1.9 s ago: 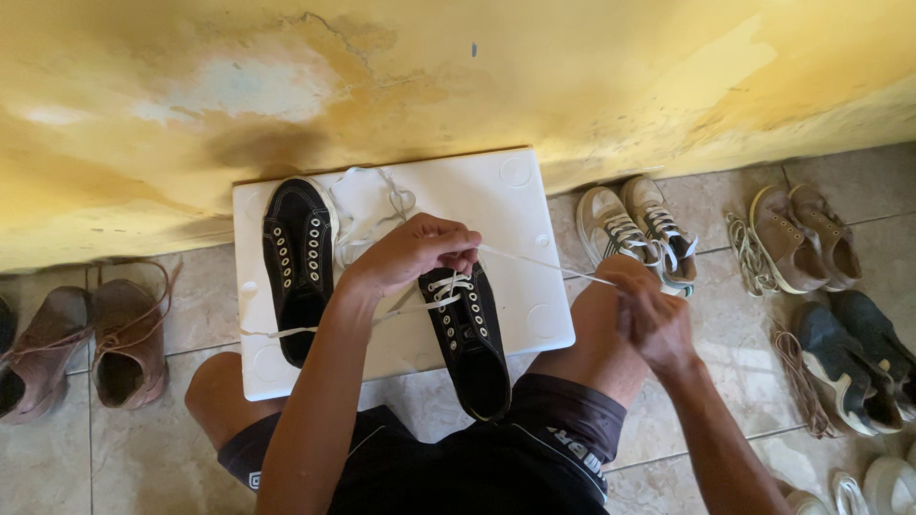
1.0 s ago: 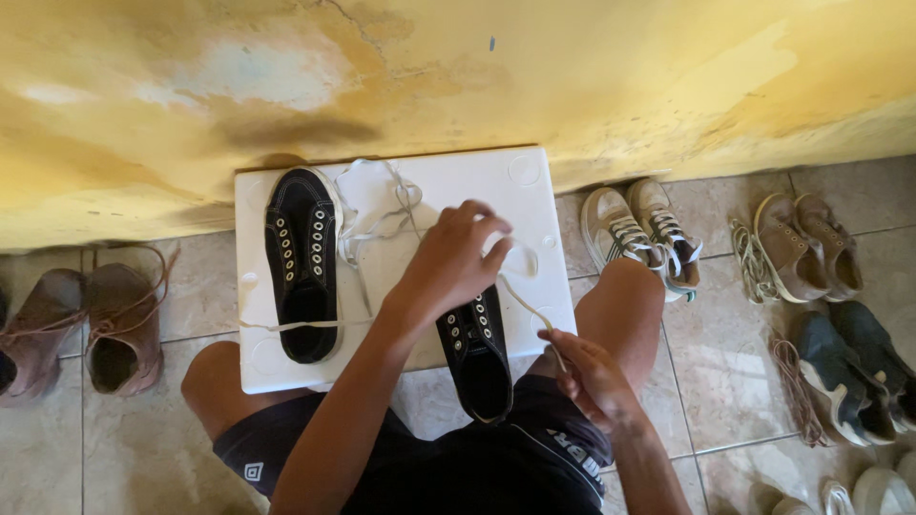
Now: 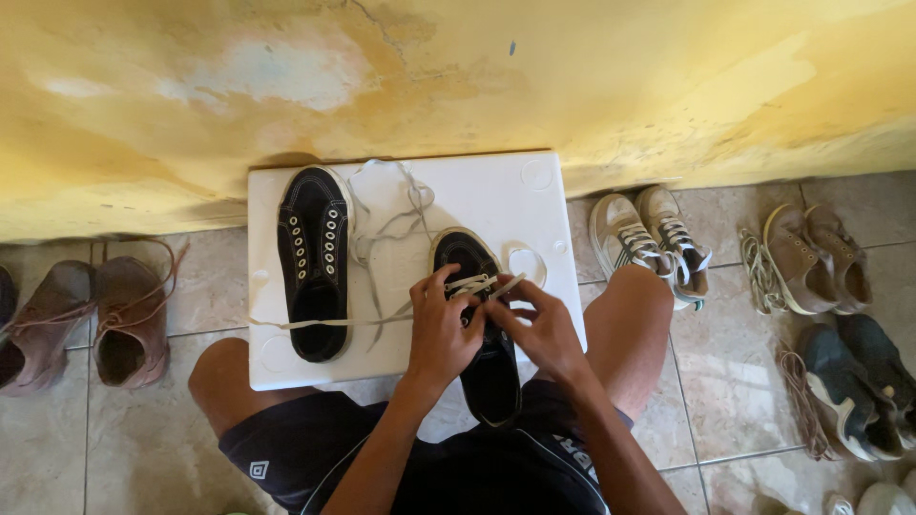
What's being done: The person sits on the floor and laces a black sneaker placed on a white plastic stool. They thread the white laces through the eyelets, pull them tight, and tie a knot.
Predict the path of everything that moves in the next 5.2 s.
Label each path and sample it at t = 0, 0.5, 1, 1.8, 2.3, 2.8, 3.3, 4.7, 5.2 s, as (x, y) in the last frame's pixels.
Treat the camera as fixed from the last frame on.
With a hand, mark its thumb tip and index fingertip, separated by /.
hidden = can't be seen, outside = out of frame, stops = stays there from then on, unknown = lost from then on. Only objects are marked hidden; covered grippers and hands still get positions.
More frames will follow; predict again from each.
white shoelace: (481, 285) (459, 297) (471, 290) (464, 297) (471, 294) (472, 289) (474, 292) (470, 297) (464, 300)
left hand: (480, 313)/(475, 303) (370, 340)/(363, 330) (484, 314)/(475, 305) (430, 335)/(415, 339) (479, 320)/(471, 308) (473, 321)/(461, 316) (468, 330)/(460, 330) (474, 325)/(462, 342) (429, 316)/(425, 304)
right hand: (490, 311)/(499, 282) (500, 346)/(507, 292) (501, 347)/(509, 297) (500, 341)/(519, 295) (498, 326)/(516, 288) (513, 291)/(501, 279) (515, 287)/(503, 269) (495, 346)/(507, 306) (493, 337)/(492, 302)

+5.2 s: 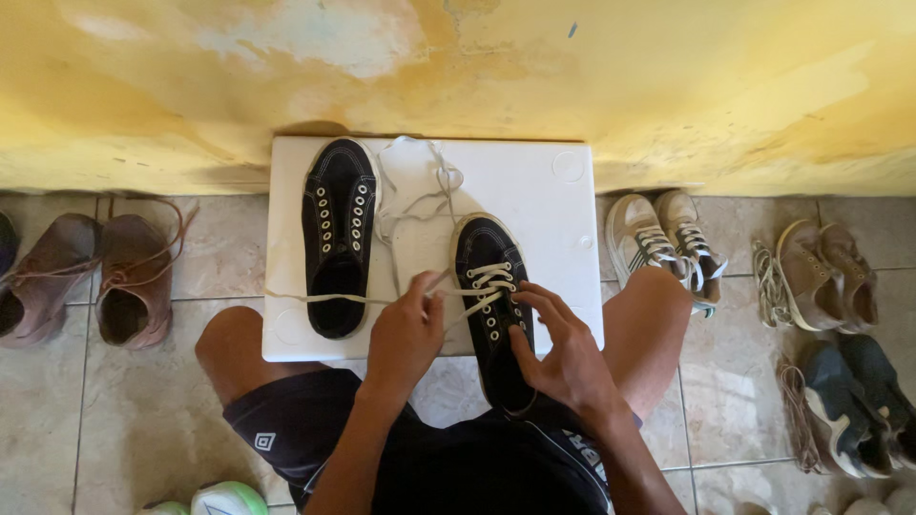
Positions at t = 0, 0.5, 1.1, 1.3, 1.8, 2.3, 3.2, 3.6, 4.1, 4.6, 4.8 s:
white shoelace: (481, 288) (467, 287) (433, 295) (391, 306) (471, 287) (424, 287) (460, 286) (477, 284) stops
left hand: (445, 301)/(440, 288) (389, 307)/(387, 300) (268, 338)/(264, 318) (263, 341)/(262, 320) (348, 348)/(337, 329) (356, 348)/(353, 337) (426, 379)/(432, 380) (471, 306)/(474, 299) (463, 293)/(465, 290) stops
right hand: (512, 328)/(514, 292) (475, 352)/(478, 332) (471, 298)/(467, 274) (427, 308)/(421, 289) (363, 338)/(348, 313) (395, 322)/(380, 300) (457, 229)/(456, 195) (496, 301)/(491, 289) (495, 295)/(494, 291) (495, 303)/(485, 287) (491, 303)/(483, 283)

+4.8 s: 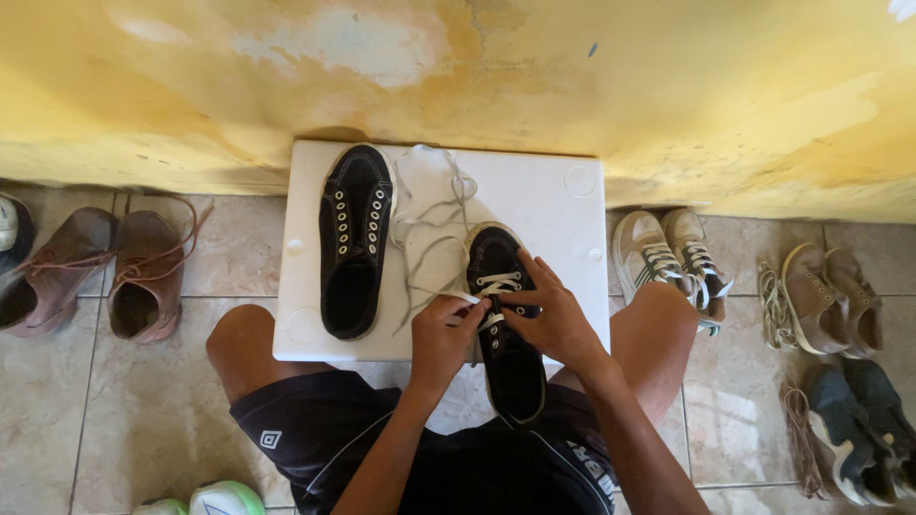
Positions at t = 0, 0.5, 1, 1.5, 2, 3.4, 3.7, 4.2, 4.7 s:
black sneaker: (505, 323) (506, 322) (509, 323) (514, 323) (511, 322) (516, 322) (493, 316) (487, 312) (484, 311)
white shoelace: (491, 289) (498, 293) (509, 298) (496, 295) (509, 298) (510, 296) (495, 292) (502, 301) (485, 288)
left hand: (487, 304)/(478, 301) (509, 337)/(484, 299) (501, 325)/(489, 309) (440, 303)/(448, 297) (476, 321)/(476, 315) (505, 339)/(487, 292) (471, 318)/(462, 295) (493, 325)/(482, 315) (498, 320)/(484, 295)
right hand: (506, 313)/(499, 293) (532, 301)/(531, 304) (648, 319)/(648, 310) (515, 309)/(517, 300) (608, 314)/(610, 314) (557, 317)/(557, 311) (585, 307)/(588, 304) (697, 362)/(696, 360) (657, 337)/(639, 344)

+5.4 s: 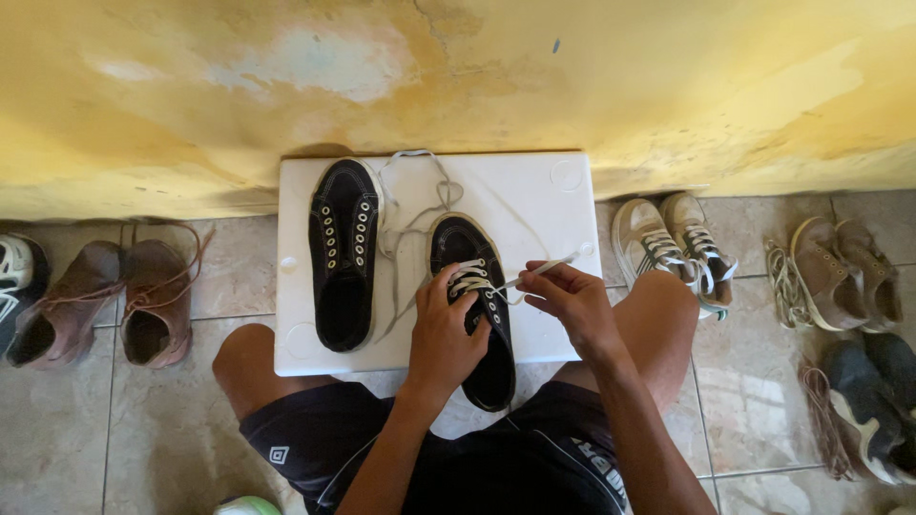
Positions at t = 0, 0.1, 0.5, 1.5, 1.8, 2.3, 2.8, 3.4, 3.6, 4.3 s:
white shoelace: (484, 283) (483, 283) (477, 283) (466, 292) (472, 281) (468, 291) (471, 286) (469, 289) (467, 292) (453, 292)
left hand: (490, 315)/(477, 295) (487, 315)/(477, 295) (485, 309)/(478, 305) (446, 339)/(440, 327) (477, 309)/(466, 309) (448, 361)/(435, 360) (470, 328)/(458, 334) (458, 318)/(451, 312) (451, 315)/(451, 314) (339, 375)/(345, 371)
right hand: (531, 277)/(526, 269) (528, 279)/(524, 269) (499, 317)/(507, 283) (500, 344)/(515, 308) (503, 344)/(519, 307) (507, 326)/(512, 302) (490, 331)/(501, 286) (479, 346)/(464, 323) (488, 352)/(465, 323) (436, 331)/(430, 308)

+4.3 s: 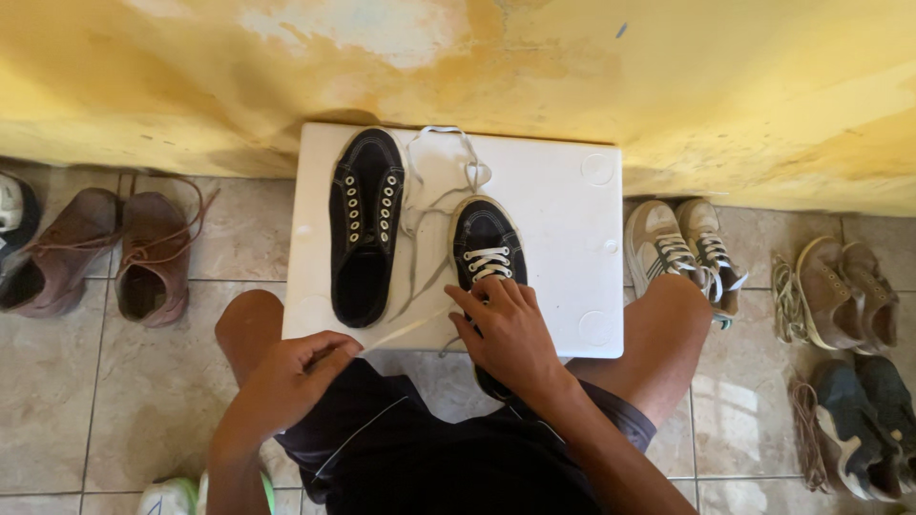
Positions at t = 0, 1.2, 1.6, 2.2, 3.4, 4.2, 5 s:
white shoelace: (475, 279) (490, 280) (447, 298) (449, 269) (481, 270) stops
left hand: (351, 353)/(355, 348) (414, 371)/(415, 345) (371, 355)/(368, 339) (364, 364)/(363, 355) (464, 287)/(469, 283) (471, 294)/(470, 291) (499, 310)/(478, 279)
right hand: (456, 318)/(452, 293) (440, 361)/(439, 362) (469, 307)/(460, 297) (476, 258)/(475, 244) (501, 301)/(492, 294) (491, 307)/(484, 285) (501, 302)/(497, 295)

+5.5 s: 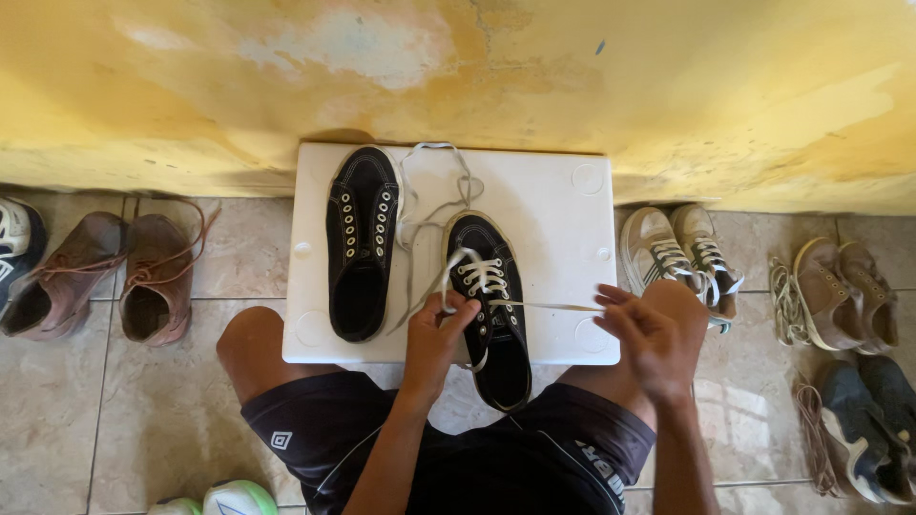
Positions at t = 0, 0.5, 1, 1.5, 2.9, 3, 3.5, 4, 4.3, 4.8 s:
white shoelace: (488, 288) (493, 287) (483, 284) (479, 283) (493, 290) (492, 288) (496, 291) (494, 286) (488, 283) (518, 285)
left hand: (477, 306)/(472, 310) (463, 307)/(462, 298) (460, 304)/(456, 292) (475, 308)/(468, 299) (481, 306)/(473, 301) (482, 303)/(471, 302) (497, 330)/(477, 307) (479, 323)/(470, 308) (487, 322)/(482, 310) (507, 287)/(509, 277)
right hand: (610, 311)/(600, 317) (657, 291)/(664, 273) (496, 303)/(499, 292) (499, 306)/(499, 296) (553, 309)/(557, 304) (556, 309)/(560, 305) (600, 297)/(604, 288) (510, 333)/(523, 323) (521, 310)/(520, 283) (599, 324)/(593, 307)

